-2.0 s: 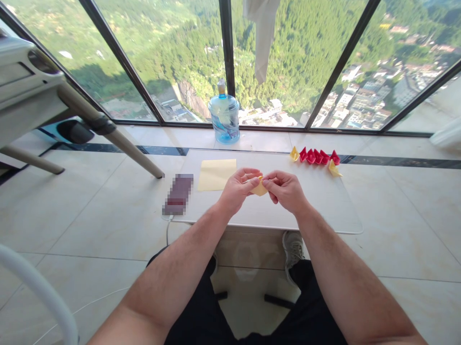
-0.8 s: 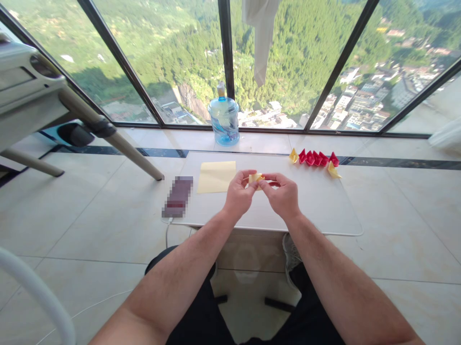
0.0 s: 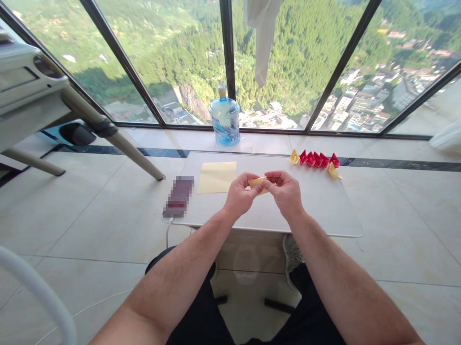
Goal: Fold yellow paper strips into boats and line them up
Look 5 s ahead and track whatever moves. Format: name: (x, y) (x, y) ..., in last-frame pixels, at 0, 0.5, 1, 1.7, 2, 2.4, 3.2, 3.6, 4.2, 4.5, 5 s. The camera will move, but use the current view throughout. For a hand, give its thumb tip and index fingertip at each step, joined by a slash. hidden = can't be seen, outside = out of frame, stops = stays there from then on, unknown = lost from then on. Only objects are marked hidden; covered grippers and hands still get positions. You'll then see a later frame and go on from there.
folded yellow paper boat: (257, 183) (257, 183) (257, 183) (264, 186) (266, 189) (257, 185) (260, 183) (263, 188) (262, 188) (260, 185) (260, 185)
left hand: (267, 185)/(260, 182) (267, 185)/(260, 183) (267, 186)/(260, 185) (270, 191)/(264, 192) (268, 195)/(264, 197) (257, 180)/(250, 174) (260, 189)/(259, 178) (265, 188)/(259, 184) (262, 187)/(259, 184) stops
right hand: (261, 181)/(265, 177) (260, 183)/(261, 180) (260, 182)/(262, 183) (266, 179)/(267, 185) (267, 180)/(267, 183) (256, 190)/(259, 183) (262, 185)/(267, 182) (259, 186)/(263, 188) (264, 185)/(263, 184) stops

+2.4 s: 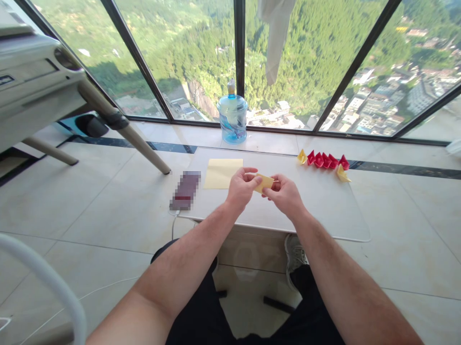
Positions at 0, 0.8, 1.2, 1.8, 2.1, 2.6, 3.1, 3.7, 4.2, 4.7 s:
left hand: (264, 178)/(257, 172) (267, 187)/(266, 176) (272, 187)/(266, 183) (269, 186)/(266, 182) (267, 185)/(264, 182) (267, 184)/(264, 183) (265, 185)/(262, 182) (267, 185)/(260, 173) (268, 184)/(260, 179) (268, 184)/(260, 180)
right hand: (263, 188)/(266, 181) (269, 183)/(274, 180) (267, 184)/(270, 187) (272, 183)/(271, 182) (273, 185)/(271, 183) (270, 184)/(269, 183) (274, 189)/(270, 184) (270, 183)/(269, 181) stops

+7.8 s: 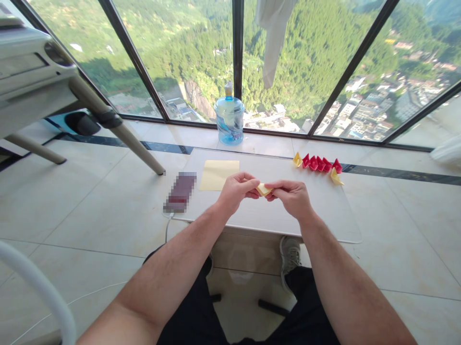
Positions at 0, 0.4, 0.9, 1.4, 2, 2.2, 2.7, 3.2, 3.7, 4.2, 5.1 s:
right hand: (271, 190)/(266, 187) (265, 192)/(263, 189) (264, 186)/(265, 186) (266, 185)/(267, 185) (270, 182)/(268, 183) (275, 180)/(268, 181) (271, 177)/(268, 183) (270, 178)/(268, 185) (265, 185)/(262, 184) (268, 190)/(263, 185) (263, 187)/(265, 191)

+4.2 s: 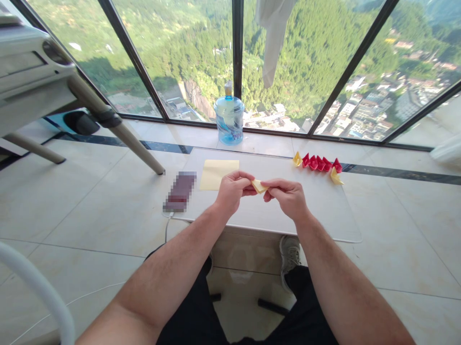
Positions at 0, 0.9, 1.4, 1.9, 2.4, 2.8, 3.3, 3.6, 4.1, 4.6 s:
left hand: (254, 181)/(252, 179) (258, 180)/(252, 182) (265, 181)/(259, 181) (264, 186)/(263, 183) (259, 186)/(267, 180) (266, 194)/(269, 181) (264, 189)/(266, 180) (265, 189)/(264, 180) (270, 188)/(264, 183) (268, 191)/(262, 185)
right hand: (268, 189)/(262, 185) (263, 186)/(265, 190) (259, 188)/(259, 191) (259, 189)/(261, 186) (260, 190)/(261, 187) (261, 189)/(261, 185) (267, 187)/(261, 184) (267, 187)/(262, 186) (264, 186)/(264, 181) (263, 187)/(263, 188)

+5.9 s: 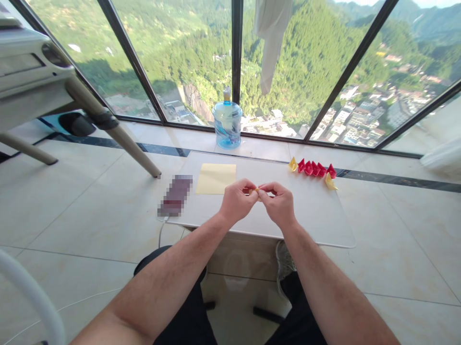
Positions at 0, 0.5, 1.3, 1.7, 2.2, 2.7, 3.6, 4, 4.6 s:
folded yellow paper boat: (257, 194) (256, 186) (254, 188) (252, 187) (254, 193) (256, 195) (256, 191) (252, 185) (255, 187)
left hand: (257, 192)/(256, 192) (254, 187)/(255, 181) (256, 186)/(255, 182) (254, 188)/(254, 182) (256, 194)/(259, 188) (258, 197)/(257, 194) (259, 189)/(254, 187) (255, 184)/(250, 181) (254, 192)/(259, 177)

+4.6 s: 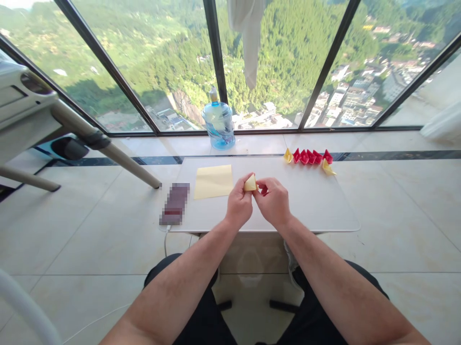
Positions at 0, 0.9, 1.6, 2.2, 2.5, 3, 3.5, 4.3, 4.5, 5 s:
folded yellow paper boat: (251, 184) (250, 184) (251, 186) (252, 185) (258, 179) (259, 178) (260, 180) (263, 179) (264, 178) (261, 182)
left hand: (250, 190)/(253, 174) (251, 189)/(253, 175) (252, 192)/(254, 178) (252, 192)/(253, 176) (256, 185)/(258, 175) (255, 184)/(255, 173) (254, 187)/(256, 175) (260, 193)/(259, 176) (260, 187)/(260, 177) (262, 185)/(255, 170)
right hand: (256, 188)/(255, 186) (255, 188)/(249, 186) (258, 190)/(252, 193) (256, 189)/(253, 192) (257, 183)/(258, 185) (256, 182)/(257, 184) (256, 184)/(258, 187) (260, 180)/(263, 182) (260, 179)/(262, 182) (259, 182)/(260, 179)

